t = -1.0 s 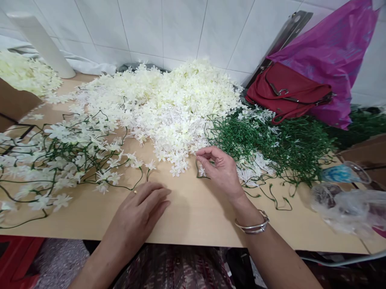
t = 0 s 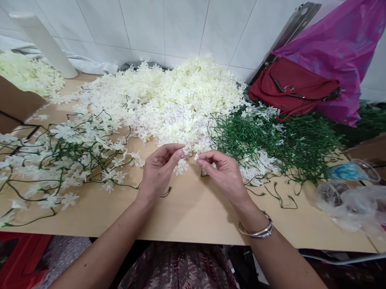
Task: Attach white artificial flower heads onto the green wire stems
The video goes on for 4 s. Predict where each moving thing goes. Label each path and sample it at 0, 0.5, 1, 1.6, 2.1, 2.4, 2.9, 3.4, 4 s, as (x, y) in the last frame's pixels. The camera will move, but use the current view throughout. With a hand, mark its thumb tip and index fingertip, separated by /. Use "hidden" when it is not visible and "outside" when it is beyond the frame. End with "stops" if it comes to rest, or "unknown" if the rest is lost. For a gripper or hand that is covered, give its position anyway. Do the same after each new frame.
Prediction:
green wire stem: (166, 194) (166, 194) (166, 194) (166, 194) (166, 194) (165, 194) (164, 194) (163, 194) (166, 176)
white flower head: (186, 150) (186, 150) (188, 153) (187, 153) (191, 156) (193, 158) (193, 159) (198, 159) (188, 171)
left hand: (185, 150)/(184, 146) (185, 150)/(184, 148) (189, 152)/(187, 151) (186, 153)/(184, 151) (192, 158)/(191, 154) (192, 160)/(194, 156) (192, 162)/(190, 156) (172, 186)/(168, 179) (168, 176)/(168, 176)
right hand: (198, 160)/(197, 160) (197, 161)/(201, 160) (196, 163)/(198, 163) (195, 163)/(196, 161) (197, 161)/(196, 165) (197, 161)/(196, 164) (197, 159)/(194, 160) (200, 159)/(203, 160) (187, 171)/(190, 170)

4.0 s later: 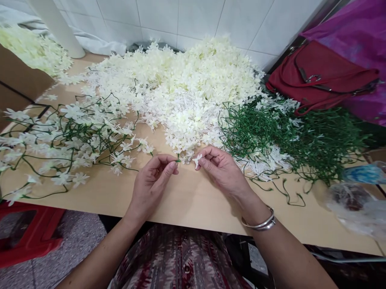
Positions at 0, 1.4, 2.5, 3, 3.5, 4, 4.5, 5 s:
green wire stem: (176, 162) (182, 168) (181, 166) hidden hidden hidden hidden hidden
white flower head: (197, 160) (187, 165) (187, 166) hidden hidden hidden hidden hidden
white flower head: hidden hidden hidden hidden (185, 160) (190, 160) (184, 152) (181, 149)
left hand: (177, 163)/(177, 164) (183, 168)/(183, 173) (185, 167)/(185, 172) (97, 121)/(49, 87) (182, 156)/(190, 151) (187, 158)/(191, 156) (184, 153)/(184, 153) (181, 150)/(181, 150)
right hand: (197, 159)/(199, 159) (185, 166)/(188, 166) (185, 165)/(188, 165) (209, 147)/(207, 145) (191, 160)/(188, 164) (194, 157)/(193, 157) (208, 133)/(206, 132) (217, 127)/(217, 129)

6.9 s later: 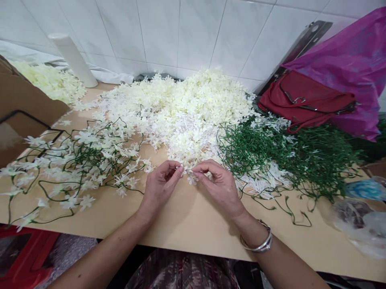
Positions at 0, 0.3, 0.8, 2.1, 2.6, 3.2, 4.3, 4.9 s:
white flower head: (184, 169) (186, 173) (188, 175) (190, 169) (206, 166) (203, 166) (203, 168) (244, 149)
left hand: (183, 169)/(182, 169) (185, 170)/(188, 173) (187, 171)/(189, 168) (189, 176)/(190, 162) (187, 160)/(187, 152) (173, 127)/(177, 122) (184, 164)/(181, 163) (210, 173)/(213, 172)
right hand: (195, 172)/(193, 172) (191, 173)/(192, 174) (192, 174)/(194, 176) (202, 164)/(201, 165) (207, 166)/(207, 169) (206, 167)/(205, 170) (206, 167)/(205, 167) (242, 149)/(242, 150)

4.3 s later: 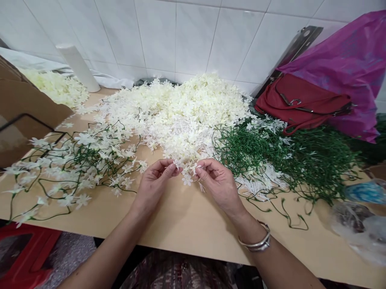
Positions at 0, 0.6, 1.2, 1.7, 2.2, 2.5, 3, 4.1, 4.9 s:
white flower head: (195, 168) (234, 150) (229, 152) (210, 161) (211, 160) (206, 162) (206, 162) (194, 172) (189, 178)
green wire stem: hidden (207, 173) (198, 162) (186, 176) (180, 168) (175, 167) (176, 159) (167, 203) (170, 209)
left hand: (176, 164)/(175, 164) (203, 173)/(207, 172) (185, 155)/(187, 157) (187, 173)/(183, 170) (175, 169)/(173, 166) (166, 168)/(166, 164) (166, 162)/(166, 163) (183, 180)/(185, 177) (185, 182)/(185, 185)
right hand: (198, 167)/(198, 167) (232, 150)/(233, 151) (230, 151)/(230, 151) (209, 162)/(209, 161) (209, 161)/(209, 160) (205, 163)/(204, 163) (205, 163)/(204, 163) (192, 174)/(194, 173) (186, 178)/(189, 179)

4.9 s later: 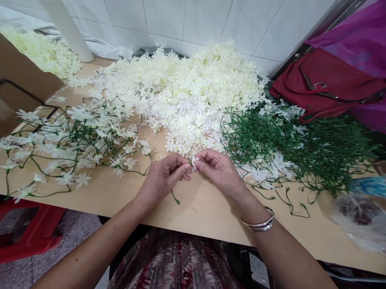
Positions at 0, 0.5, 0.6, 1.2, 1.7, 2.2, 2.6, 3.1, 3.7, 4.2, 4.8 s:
white flower head: (195, 162) (193, 162) (193, 162) (191, 163) (194, 162) (192, 165) (205, 156) hidden hidden hidden hidden
green wire stem: (174, 193) (175, 192) (175, 192) (174, 193) (175, 193) (175, 193) (180, 194) (186, 191) stops
left hand: (191, 166)/(190, 169) (189, 164)/(188, 168) (190, 165)/(188, 168) (189, 165)/(188, 168) (189, 164)/(190, 169) (189, 166)/(190, 170) (180, 164)/(178, 169) (192, 165)/(197, 162) (191, 163)/(191, 160) (184, 156)/(185, 156) (188, 159)/(194, 157)
right hand: (193, 162)/(195, 164) (191, 161)/(193, 163) (191, 161)/(194, 163) (189, 162)/(193, 163) (193, 160)/(194, 160) (190, 164)/(194, 165) (206, 156)/(212, 159) (211, 156)/(210, 157) (204, 153)/(208, 152) (198, 157)/(199, 155) (192, 161)/(199, 155)

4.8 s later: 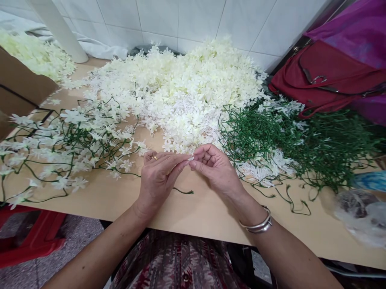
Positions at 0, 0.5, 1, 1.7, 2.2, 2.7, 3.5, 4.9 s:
green wire stem: (182, 191) (182, 191) (182, 191) (182, 191) (182, 191) (182, 191) (191, 168) (183, 165)
white flower head: (191, 159) (192, 155) (191, 155) (190, 159) (192, 156) (198, 154) (206, 149) (189, 162)
left hand: (185, 160)/(192, 157) (185, 159)/(192, 152) (185, 158)/(186, 155) (186, 158)/(188, 152) (187, 160)/(190, 158) (184, 167)/(186, 164) (184, 169)/(189, 169) (186, 163)/(186, 166)
right hand: (189, 161)/(196, 155) (192, 158)/(197, 147) (190, 159)/(193, 147) (192, 158)/(189, 156) (191, 158)/(192, 153) (198, 153)/(199, 151) (206, 149)/(208, 149) (189, 161)/(192, 163)

